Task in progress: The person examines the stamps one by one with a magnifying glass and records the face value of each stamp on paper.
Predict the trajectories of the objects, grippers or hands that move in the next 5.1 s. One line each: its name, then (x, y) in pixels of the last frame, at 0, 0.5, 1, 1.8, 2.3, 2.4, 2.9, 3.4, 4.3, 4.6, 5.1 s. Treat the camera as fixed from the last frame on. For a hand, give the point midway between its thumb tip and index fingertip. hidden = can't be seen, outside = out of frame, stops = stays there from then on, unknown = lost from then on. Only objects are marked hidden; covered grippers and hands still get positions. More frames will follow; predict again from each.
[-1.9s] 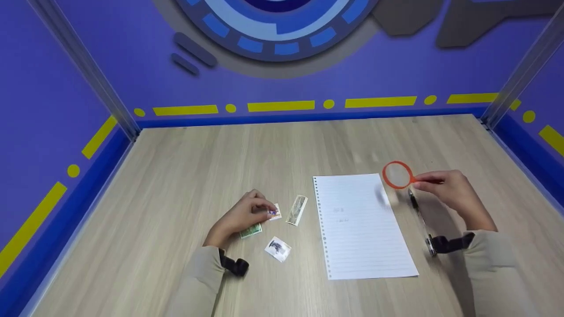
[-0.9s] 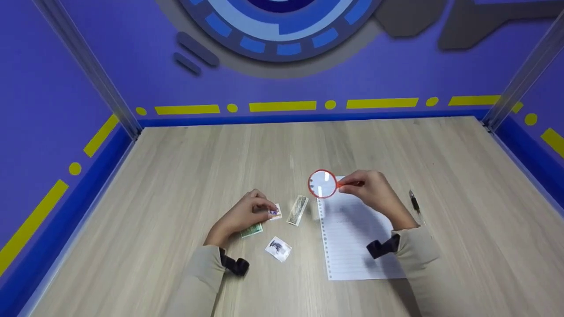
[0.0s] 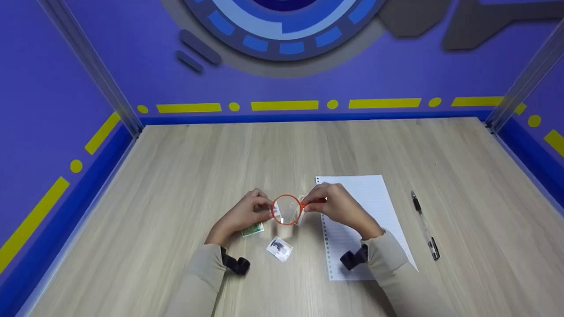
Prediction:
orange magnifying glass: (286, 210) (284, 219) (285, 220) (294, 205) (318, 189) (323, 186) (354, 177) (393, 171) (443, 180) (454, 185) (463, 192)
right hand: (305, 211) (303, 217) (303, 218) (313, 207) (338, 195) (343, 193) (374, 186) (412, 182) (457, 196) (467, 200) (476, 208)

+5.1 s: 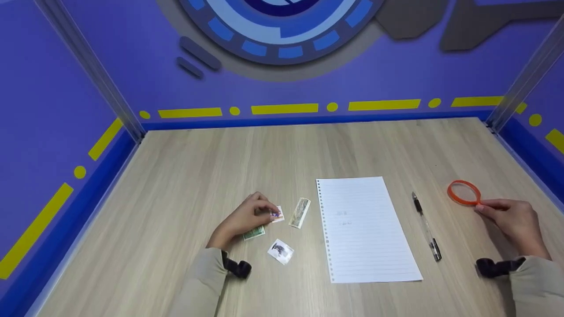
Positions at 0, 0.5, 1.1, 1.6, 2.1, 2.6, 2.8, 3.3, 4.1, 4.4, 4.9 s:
left hand: (279, 219) (279, 218) (278, 219) (278, 218) (277, 211) (296, 209) (312, 218) (337, 237) (335, 248) stops
right hand: (478, 208) (478, 210) (479, 210) (476, 204) (467, 199) (458, 197) (454, 197) (442, 199) (430, 205) (426, 206) (420, 208)

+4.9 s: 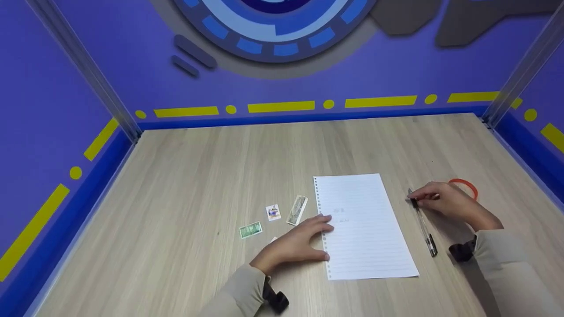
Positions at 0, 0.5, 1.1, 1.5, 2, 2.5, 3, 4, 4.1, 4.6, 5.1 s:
clear pen with black grip and cap: (422, 222) (421, 222) (406, 220) (406, 205) (430, 165) (453, 176) (442, 184) (395, 200) (390, 202) (378, 211) (379, 215)
right hand: (416, 204) (416, 207) (417, 210) (420, 203) (430, 191) (428, 198) (412, 199) (366, 215) (363, 217) (352, 227) (353, 230)

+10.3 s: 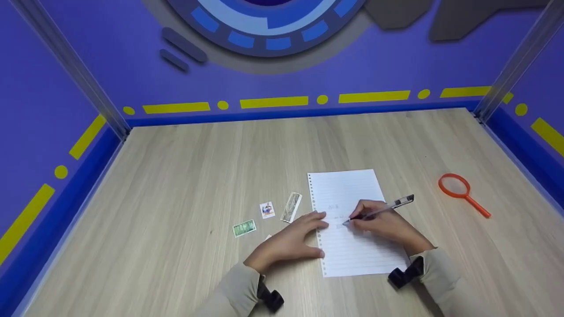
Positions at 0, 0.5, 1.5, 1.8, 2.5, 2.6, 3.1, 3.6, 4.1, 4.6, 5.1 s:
clear pen with black grip and cap: (379, 210) (379, 211) (379, 211) (381, 211) (379, 213) (379, 212) (379, 212) (380, 209) (387, 205) (403, 199) (422, 194)
right hand: (353, 224) (355, 225) (355, 226) (357, 227) (355, 228) (355, 228) (356, 226) (354, 224) (361, 219) (376, 211) (390, 204)

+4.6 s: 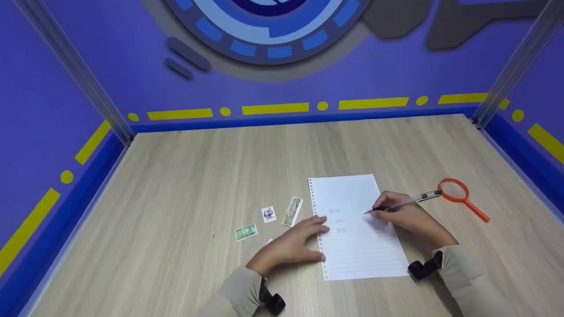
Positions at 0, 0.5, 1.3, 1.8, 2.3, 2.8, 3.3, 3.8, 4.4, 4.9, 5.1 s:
clear pen with black grip and cap: (403, 203) (421, 198) (438, 192) (432, 194) (430, 197) (426, 207) (416, 217) stops
right hand: (376, 216) (390, 208) (406, 199) (406, 196) (405, 196) (411, 199) (408, 201) (408, 202) (410, 200) (426, 196) (433, 195)

